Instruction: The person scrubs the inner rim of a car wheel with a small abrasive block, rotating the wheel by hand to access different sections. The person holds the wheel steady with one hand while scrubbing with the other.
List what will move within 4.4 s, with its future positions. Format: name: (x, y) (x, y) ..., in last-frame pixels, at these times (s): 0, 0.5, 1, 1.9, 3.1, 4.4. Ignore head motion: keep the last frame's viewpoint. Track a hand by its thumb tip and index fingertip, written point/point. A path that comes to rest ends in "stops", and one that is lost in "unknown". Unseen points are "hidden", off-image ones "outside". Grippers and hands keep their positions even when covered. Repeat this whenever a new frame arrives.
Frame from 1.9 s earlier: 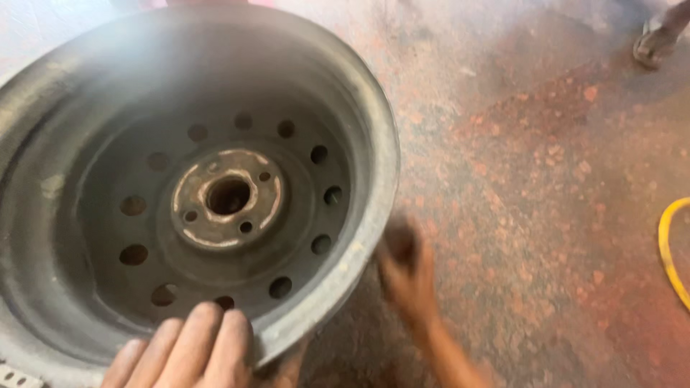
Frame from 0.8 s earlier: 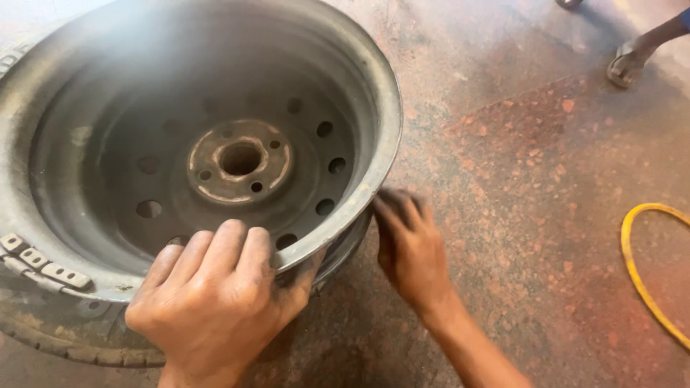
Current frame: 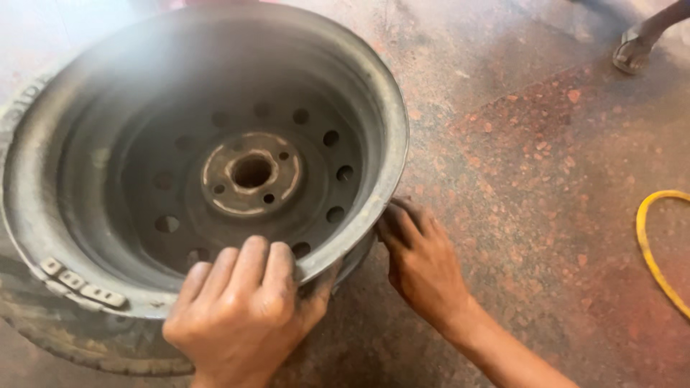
small dark abrasive block: (397, 211) (404, 178) (398, 210) (404, 184) (424, 201) (416, 210)
left hand: (326, 248)/(273, 269) (322, 257)/(277, 276) (322, 251)/(273, 269) (319, 270)/(277, 285) (326, 269)/(265, 261) (318, 272)/(300, 283)
right hand: (384, 235)/(375, 211) (383, 190)/(368, 173) (399, 223)/(376, 206) (384, 212)/(378, 187) (385, 206)/(390, 187) (381, 198)/(391, 177)

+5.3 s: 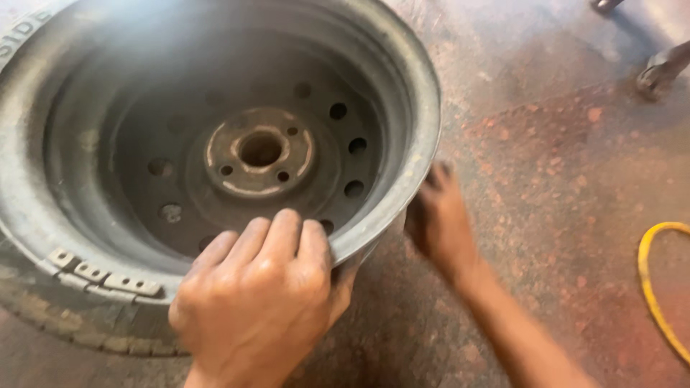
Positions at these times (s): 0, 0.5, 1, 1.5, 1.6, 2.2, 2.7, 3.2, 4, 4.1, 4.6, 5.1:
grey steel wheel rim: (238, 147) (240, 152) (239, 155) (241, 159) (239, 155) (233, 155) (244, 155) (234, 160) (231, 155) (236, 153) (240, 152) (241, 154)
small dark abrasive block: (429, 181) (433, 200) (423, 205) (430, 218) (429, 213) (427, 211) (423, 212) (401, 226) (436, 150) (431, 176) (431, 166) hidden
left hand: (339, 261)/(300, 268) (317, 261)/(299, 278) (336, 265)/(300, 271) (344, 251)/(300, 270) (340, 248)/(301, 269) (314, 254)/(293, 274) (341, 256)/(299, 271) (340, 253)/(296, 268) (343, 259)/(290, 259) (338, 256)/(288, 260) (328, 257)/(279, 273) (328, 250)/(276, 282)
right hand: (411, 203)/(393, 180) (407, 214)/(394, 188) (391, 228)/(387, 200) (402, 240)/(398, 216) (403, 220)/(394, 200) (401, 220)/(396, 208) (411, 231)/(393, 195) (392, 249)/(383, 211) (405, 178)/(389, 162) (402, 194)/(399, 174) (390, 167)/(397, 154) (404, 143)/(395, 145)

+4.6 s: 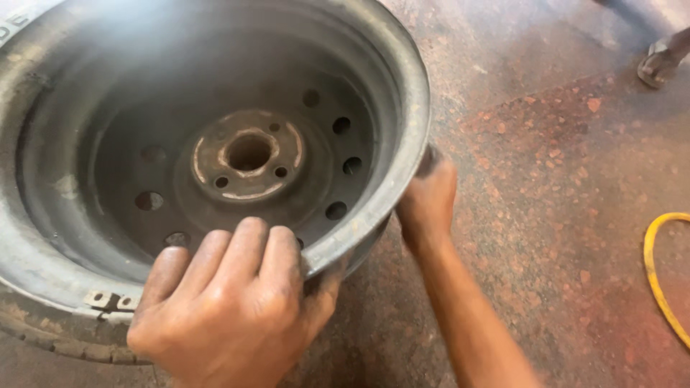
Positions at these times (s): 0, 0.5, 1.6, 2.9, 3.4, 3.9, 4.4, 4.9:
small dark abrasive block: (427, 161) hidden (405, 217) (417, 165) (424, 173) (414, 206) (411, 197) (402, 223)
left hand: (322, 258)/(270, 277) (322, 251)/(268, 287) (321, 251)/(266, 282) (297, 291)/(257, 285) (306, 273)/(262, 267) (322, 284)/(274, 248) (317, 264)/(263, 280) (315, 270)/(267, 273)
right hand: (386, 162)/(392, 149) (399, 138)/(390, 140) (380, 202)/(387, 198) (381, 155)/(391, 144) (387, 174)/(390, 164) (381, 197)/(385, 195) (377, 180)/(383, 175) (386, 145)/(384, 135)

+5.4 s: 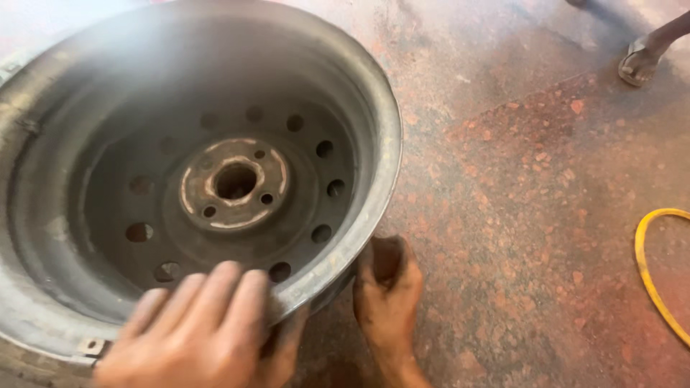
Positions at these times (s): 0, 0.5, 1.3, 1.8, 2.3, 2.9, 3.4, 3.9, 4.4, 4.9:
grey steel wheel rim: (213, 180) (223, 177) (208, 178) (226, 167) (214, 172) (211, 168) (213, 167) (223, 167) (224, 174) (226, 163)
small dark abrasive block: (386, 257) (431, 211) (406, 226) (406, 212) (406, 197) (404, 212) (409, 214) (413, 163) (414, 190) (419, 178)
left hand: (284, 319)/(241, 275) (254, 335)/(198, 294) (269, 320)/(220, 306) (270, 297)/(211, 290) (267, 295)/(208, 292) (311, 272)/(264, 248) (310, 292)/(265, 267) (305, 293)/(262, 272) (293, 318)/(257, 273) (281, 324)/(253, 274)
right hand: (361, 241)/(364, 232) (417, 208)/(416, 189) (390, 233)/(368, 206) (377, 173)/(369, 151) (397, 214)/(367, 196) (382, 207)/(408, 191) (377, 196)/(385, 198) (382, 161)/(383, 144) (381, 191)/(381, 164) (380, 184)/(385, 155)

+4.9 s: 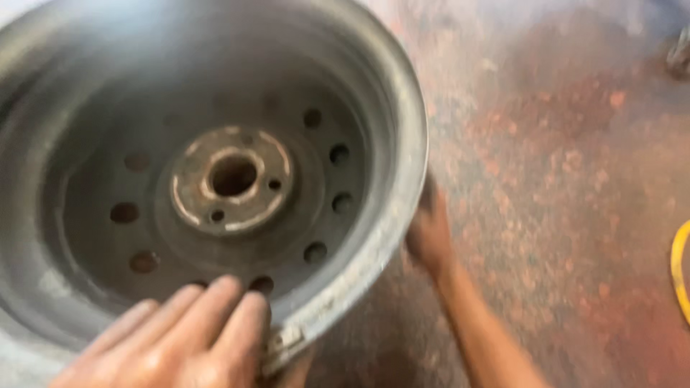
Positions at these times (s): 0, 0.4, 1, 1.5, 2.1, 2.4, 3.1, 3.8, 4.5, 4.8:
grey steel wheel rim: (210, 176) (206, 180) (179, 199) (170, 200) (188, 190) (192, 194) (203, 176) (200, 191) (175, 196) (197, 184)
small dark abrasive block: (427, 192) (409, 237) (404, 235) (402, 234) (421, 199) (436, 194) (395, 262) (413, 208) (403, 205) (417, 181)
left hand: (266, 356)/(237, 300) (271, 337)/(229, 314) (300, 311)/(244, 301) (302, 312)/(249, 300) (310, 307)/(253, 306) (300, 324)/(253, 321) (239, 329)/(173, 316) (231, 351)/(174, 320) (275, 336)/(214, 338) (272, 327)/(215, 334)
right hand: (383, 198)/(390, 163) (375, 221)/(378, 199) (388, 247)/(381, 229) (383, 244)/(370, 229) (392, 221)/(376, 201) (384, 237)/(373, 197) (376, 259)/(372, 247) (373, 203)/(380, 193) (365, 201)/(382, 198) (372, 191)/(380, 189)

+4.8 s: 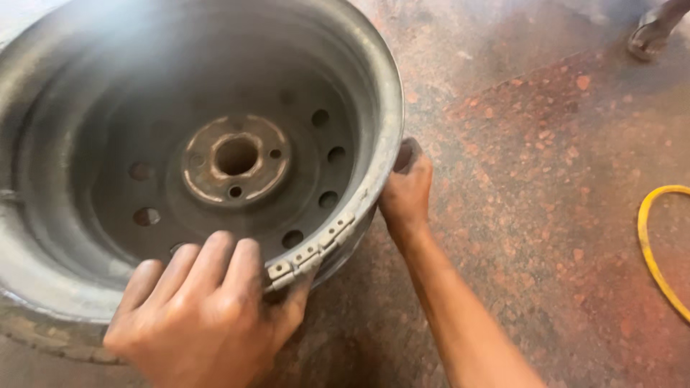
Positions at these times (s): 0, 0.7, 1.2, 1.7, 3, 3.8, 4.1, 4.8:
grey steel wheel rim: (213, 155) (228, 165) (218, 163) (218, 159) (201, 166) (207, 160) (207, 164) (209, 170)
small dark abrasive block: (406, 155) (409, 146) (392, 215) (401, 163) (382, 219) (399, 182) (403, 178) (403, 164)
left hand: (286, 282)/(237, 285) (278, 303)/(235, 273) (292, 277)/(246, 256) (279, 295)/(241, 270) (291, 271)/(238, 262) (307, 255)/(246, 269) (308, 253)/(246, 266) (307, 262)/(247, 275)
right hand: (366, 166)/(374, 165) (372, 157)/(375, 139) (363, 193)/(370, 199) (366, 164)/(370, 158) (373, 262)/(359, 204) (366, 178)/(369, 171) (366, 189)/(381, 180) (369, 170)/(370, 151)

